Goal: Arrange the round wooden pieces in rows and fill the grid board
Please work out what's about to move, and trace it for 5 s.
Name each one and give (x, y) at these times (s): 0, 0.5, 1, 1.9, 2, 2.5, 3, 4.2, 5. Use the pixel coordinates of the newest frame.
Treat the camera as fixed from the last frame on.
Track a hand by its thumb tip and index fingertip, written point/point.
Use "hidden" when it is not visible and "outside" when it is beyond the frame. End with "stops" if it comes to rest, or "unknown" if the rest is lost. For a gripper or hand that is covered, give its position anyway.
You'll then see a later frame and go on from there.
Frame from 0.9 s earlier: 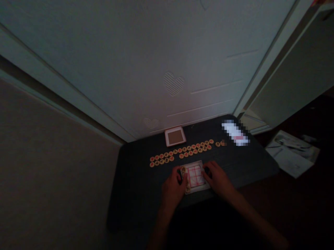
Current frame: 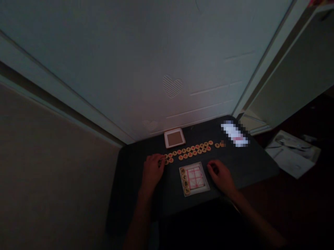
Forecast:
round wooden chess piece: (166, 156) (166, 155) (164, 152) (161, 150) (161, 149) (170, 155) (185, 164) (184, 164) (189, 168)
left hand: (164, 160)/(166, 158) (165, 158)/(167, 156) (163, 155)/(165, 153) (163, 151)/(160, 150) (162, 150)/(160, 148) (174, 158)/(170, 153) (188, 168)/(185, 163) (186, 164)/(183, 161) (190, 173)/(191, 171)

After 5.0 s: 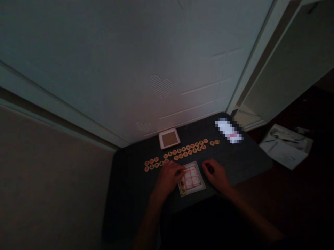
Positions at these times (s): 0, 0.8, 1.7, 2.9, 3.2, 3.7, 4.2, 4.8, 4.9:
left hand: (185, 173)/(187, 171) (185, 172)/(188, 170) (184, 173)/(186, 168) (186, 171)/(186, 167) (186, 172)/(186, 166) (187, 172)/(186, 165) (185, 172)/(185, 166) (171, 177)/(172, 175) (170, 179)/(171, 176)
right hand: (204, 167)/(203, 166) (198, 175)/(199, 167) (198, 175)/(199, 167) (198, 174)/(198, 167) (199, 174)/(199, 167) (199, 174)/(199, 167) (202, 169)/(200, 167) (203, 163)/(198, 159) (203, 161)/(198, 157)

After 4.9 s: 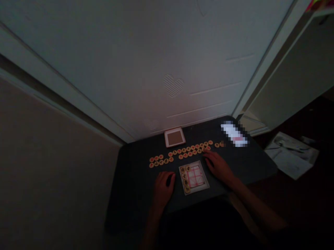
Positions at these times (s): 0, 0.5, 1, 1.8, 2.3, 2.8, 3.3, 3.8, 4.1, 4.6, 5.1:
round wooden chess piece: (204, 151) (205, 154) (209, 165) (203, 172) (197, 176) (196, 176) (195, 178) (193, 175) (192, 177) (190, 174) (189, 174)
left hand: (174, 176)/(175, 174) (174, 176)/(175, 176) (174, 176)/(175, 176) (182, 176)/(184, 177) (195, 178)/(197, 175) (195, 178)/(197, 176) (196, 181)/(195, 174) (192, 177)/(192, 174) (190, 177)/(193, 176) (181, 178)/(182, 176) (182, 177)/(181, 175)
right hand: (208, 161)/(202, 157) (208, 165)/(203, 160) (210, 173)/(209, 165) (205, 178)/(203, 170) (199, 184)/(196, 175) (198, 180)/(198, 178) (198, 177)/(197, 181) (196, 182)/(194, 175) (194, 185)/(191, 179) (194, 180)/(193, 177) (193, 178)/(191, 176)

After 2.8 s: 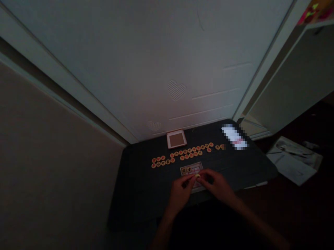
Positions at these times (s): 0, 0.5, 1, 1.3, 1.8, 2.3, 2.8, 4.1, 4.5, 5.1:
round wooden chess piece: (197, 176) (196, 178) (194, 175) (193, 177) (191, 175) stops
left hand: (196, 178)/(198, 176) (197, 181)/(196, 175) (193, 177)/(193, 174) (191, 177)/(194, 176) (182, 178)/(183, 177) stops
right hand: (199, 180)/(199, 178) (199, 177)/(197, 181) (197, 181)/(195, 175) (195, 185)/(192, 179) (195, 181)/(194, 177) (193, 179)/(192, 176) stops

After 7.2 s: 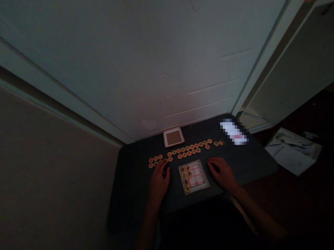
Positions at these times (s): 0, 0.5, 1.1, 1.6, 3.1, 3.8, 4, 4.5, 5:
round wooden chess piece: (156, 165) (156, 165) (156, 165) (155, 165) (160, 175) (187, 174) (189, 174) (190, 175) (191, 178)
left hand: (169, 169)/(169, 162) (168, 169)/(167, 162) (158, 168)/(157, 162) (158, 168)/(156, 163) (164, 175)/(161, 172) (187, 177)/(188, 172) (190, 177)/(190, 171) (191, 179)/(189, 177) (191, 179)/(190, 178)
right hand: (210, 166)/(207, 163) (210, 166)/(207, 163) (210, 166)/(207, 163) (211, 166)/(208, 163) (211, 166)/(208, 163) (199, 178)/(195, 175) (197, 180)/(191, 176) (195, 182)/(192, 177) (193, 186)/(189, 177)

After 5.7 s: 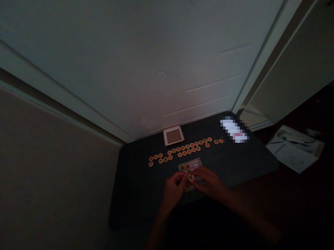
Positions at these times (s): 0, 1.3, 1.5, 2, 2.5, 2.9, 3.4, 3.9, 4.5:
left hand: (188, 175)/(189, 177) (182, 177)/(183, 176) stops
right hand: (193, 184)/(189, 175) (195, 181)/(191, 176) (194, 182)/(191, 177) (194, 183)/(191, 178) (193, 183)/(190, 177) (195, 183)/(193, 179) stops

